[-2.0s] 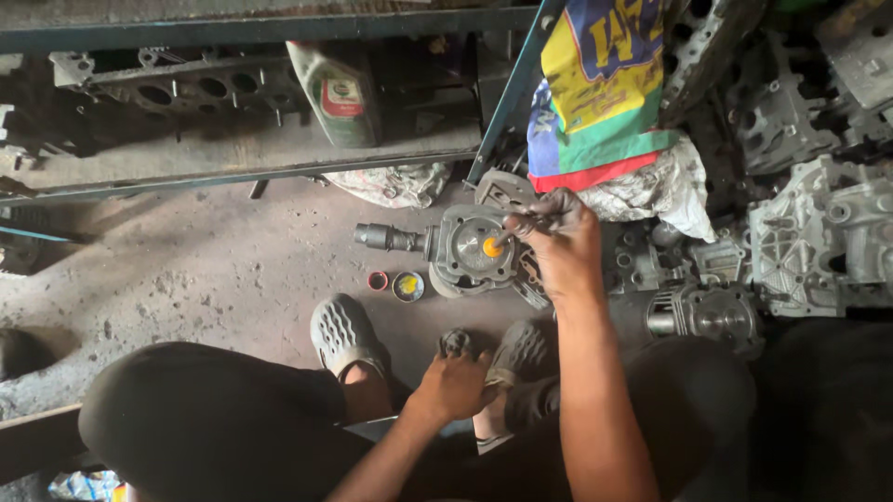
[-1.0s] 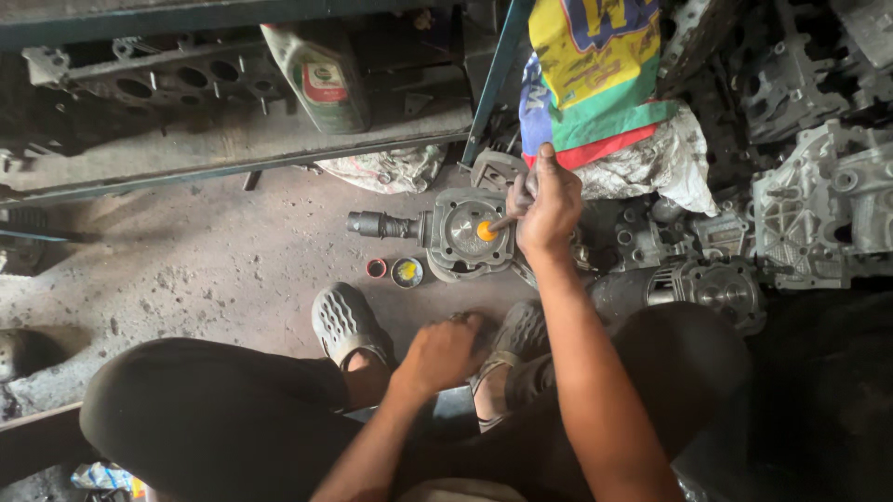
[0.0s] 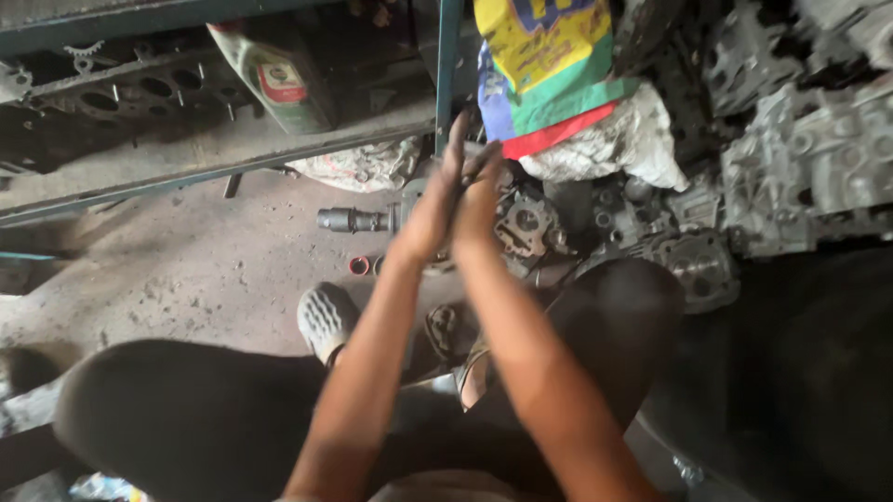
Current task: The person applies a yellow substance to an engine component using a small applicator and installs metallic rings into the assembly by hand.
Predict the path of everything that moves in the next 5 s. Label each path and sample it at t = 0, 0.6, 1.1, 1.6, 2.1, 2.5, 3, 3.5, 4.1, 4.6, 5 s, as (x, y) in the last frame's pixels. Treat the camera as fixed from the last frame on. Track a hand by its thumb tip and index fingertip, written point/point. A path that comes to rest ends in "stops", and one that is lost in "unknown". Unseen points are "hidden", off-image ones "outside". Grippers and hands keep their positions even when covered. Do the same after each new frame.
valve lapping stick with orange suction cup: hidden (469, 207) (466, 210) (463, 213) (459, 222) hidden hidden hidden (457, 213) stops
left hand: (452, 163)/(460, 115) (483, 217)/(462, 149) (480, 165)/(468, 115) (419, 249)/(407, 220) (375, 241)/(390, 225) (433, 136)/(462, 104) (429, 188)/(450, 146) (450, 226)/(447, 172) (288, 229)/(330, 214) (449, 116)/(476, 88) (407, 112)/(438, 86)
right hand: (503, 148)/(484, 133) (532, 135)/(511, 128) (507, 162)/(508, 149) (527, 129)/(498, 114) (480, 146)/(476, 190) (484, 160)/(489, 141) (512, 161)/(509, 130) (525, 140)/(531, 130) (479, 148)/(473, 185) (475, 172)/(464, 156) (462, 168)/(459, 149)

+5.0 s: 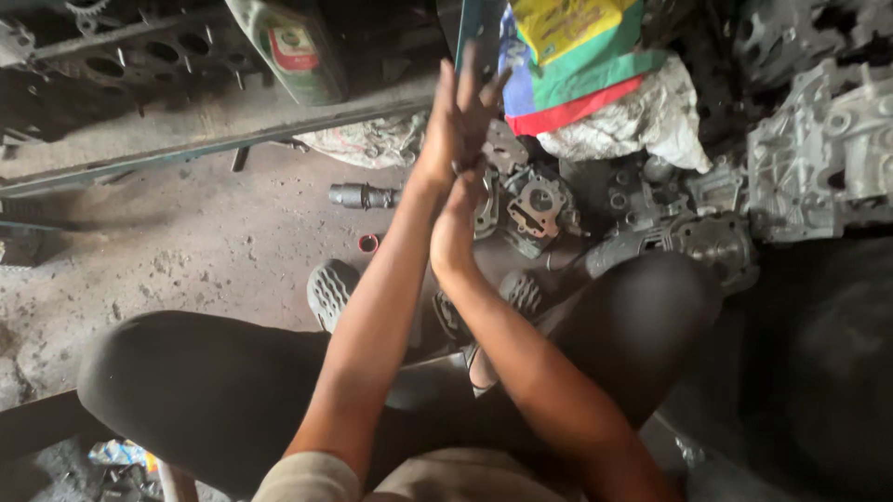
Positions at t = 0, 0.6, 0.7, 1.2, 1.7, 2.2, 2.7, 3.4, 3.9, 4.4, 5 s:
left hand: (445, 80)/(476, 53) (463, 268)/(450, 238) (466, 274)/(447, 235) (470, 280)/(447, 230) (469, 276)/(445, 232) (468, 281)/(447, 234) (466, 281)/(449, 240) (468, 281)/(452, 242) (466, 283)/(449, 242) (485, 323)/(476, 304) (428, 277)/(396, 252)
right hand: (495, 143)/(492, 124) (500, 164)/(496, 139) (491, 181)/(495, 146) (495, 161)/(491, 161) (507, 151)/(497, 155) (496, 163)/(527, 168) (492, 177)/(485, 160) (478, 175)/(508, 160) (549, 115)/(539, 159) (477, 138)/(483, 168) (481, 172)/(479, 156)

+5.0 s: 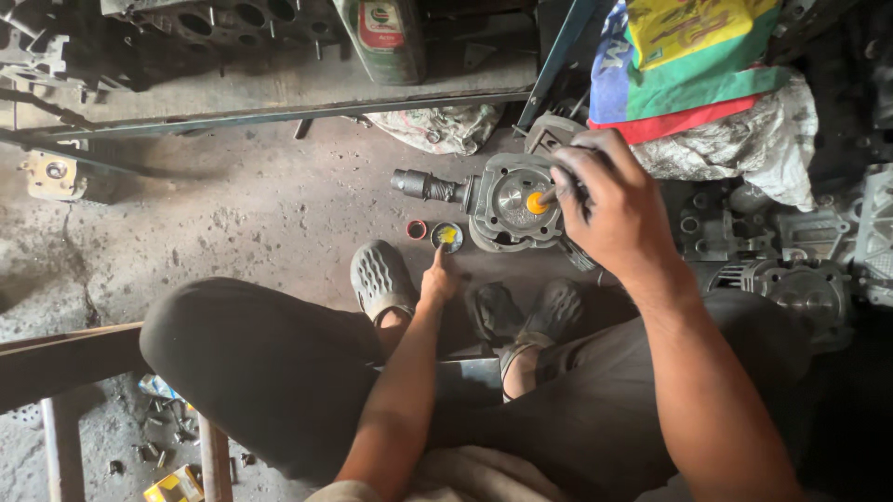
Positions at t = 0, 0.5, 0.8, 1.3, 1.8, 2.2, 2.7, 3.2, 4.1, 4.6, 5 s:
valve lapping stick with orange suction cup: (550, 195) (546, 196) (546, 197) (547, 198) (547, 197) (545, 197) (538, 200) (532, 197) (531, 190) stops

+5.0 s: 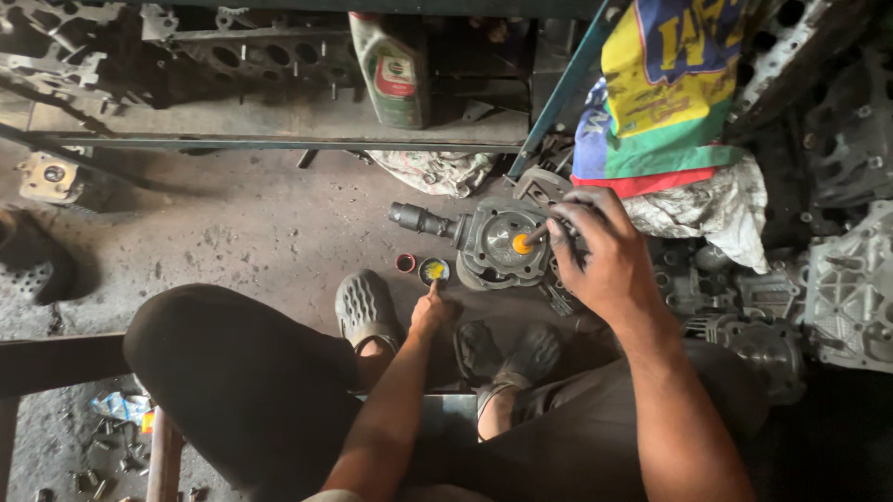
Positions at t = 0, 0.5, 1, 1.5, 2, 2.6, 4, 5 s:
left hand: (459, 303)/(436, 279) (457, 300)/(438, 278) (437, 275)/(414, 264) (489, 274)/(482, 230) (502, 274)/(505, 232) (498, 277)/(505, 236) (497, 269)/(509, 228) (450, 292)/(417, 287)
right hand: (552, 226)/(558, 207) (547, 228)/(550, 210) (560, 235)/(544, 210) (559, 224)/(554, 198) (565, 225)/(558, 197) (560, 215)/(568, 206) (532, 219)/(570, 218) (544, 214)/(534, 208)

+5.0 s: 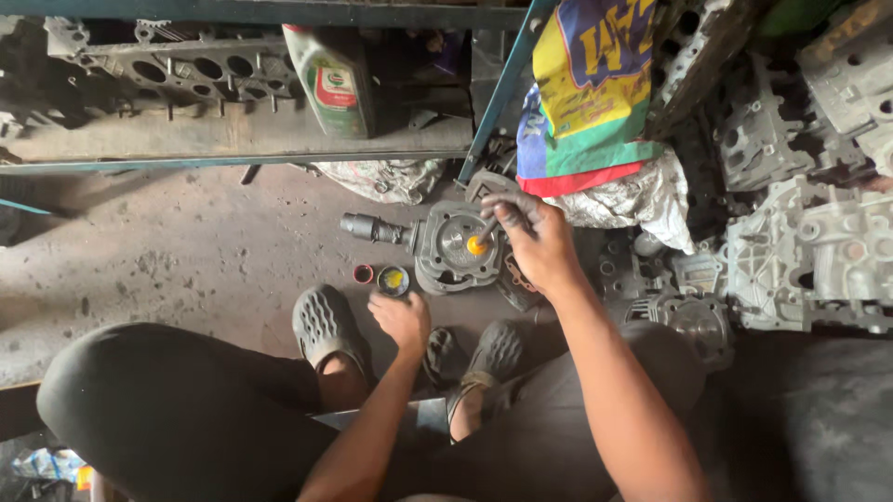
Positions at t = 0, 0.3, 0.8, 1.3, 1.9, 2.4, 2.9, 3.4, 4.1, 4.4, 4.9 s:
valve lapping stick with orange suction cup: (487, 233) (482, 236) (480, 240) (486, 240) (504, 230) (502, 231) (486, 231) (482, 247) (523, 236) (519, 234) (515, 238)
left hand: (414, 297)/(380, 294) (437, 349)/(432, 325) (423, 327)/(423, 340) (427, 328)/(427, 339) (429, 348)/(427, 340) (449, 346)/(438, 341) (386, 169)/(378, 147) (411, 178)/(407, 163) (509, 238)/(517, 221) (511, 237)/(511, 218) (502, 245)/(509, 224)
right hand: (498, 212)/(488, 208) (480, 213)/(477, 207) (491, 201)/(491, 233) (494, 207)/(494, 238) (504, 195)/(523, 178) (505, 218)/(497, 194) (489, 212)/(496, 184) (509, 218)/(498, 225) (560, 218)/(556, 213) (556, 222)/(553, 213) (540, 226)/(538, 224)

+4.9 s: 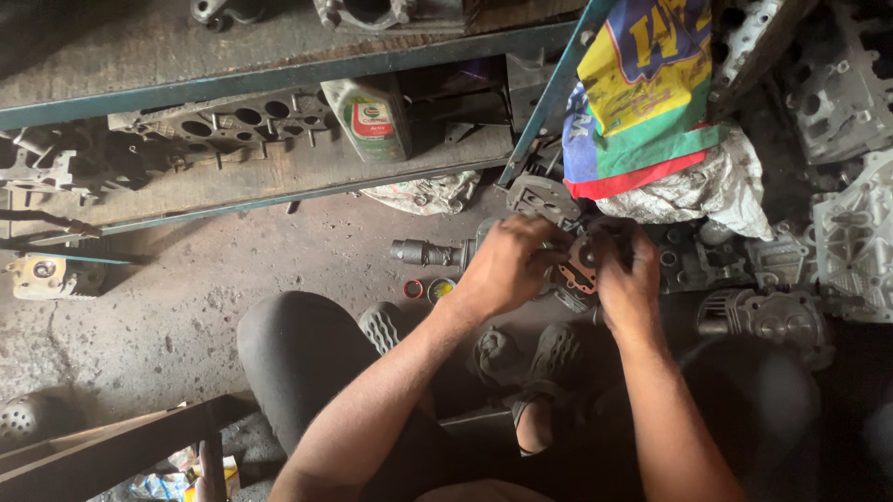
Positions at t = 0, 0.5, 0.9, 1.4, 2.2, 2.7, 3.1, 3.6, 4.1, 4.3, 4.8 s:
valve lapping stick with orange suction cup: (571, 251) (550, 249) (555, 253) (546, 238) (533, 238) (526, 239) (531, 239) (536, 249) (522, 251) (532, 257) (560, 235)
left hand: (559, 262)/(565, 240) (498, 223)/(498, 196) (444, 252)/(475, 223) (489, 296)/(512, 271) (520, 343)/(535, 321) (532, 346)/(540, 325) (528, 343)/(531, 324) (510, 328)/(507, 311) (436, 257)/(427, 245) (494, 263)/(488, 237) (556, 248)/(550, 229)
right hand: (596, 234)/(593, 232) (581, 239)/(577, 229) (572, 244)/(572, 234) (553, 236)/(556, 223) (552, 235)/(553, 221) (546, 235)/(547, 223) (551, 238)/(553, 225) (547, 252)/(550, 225) (537, 242)/(555, 209) (524, 247)/(561, 207) (591, 217)/(602, 200)

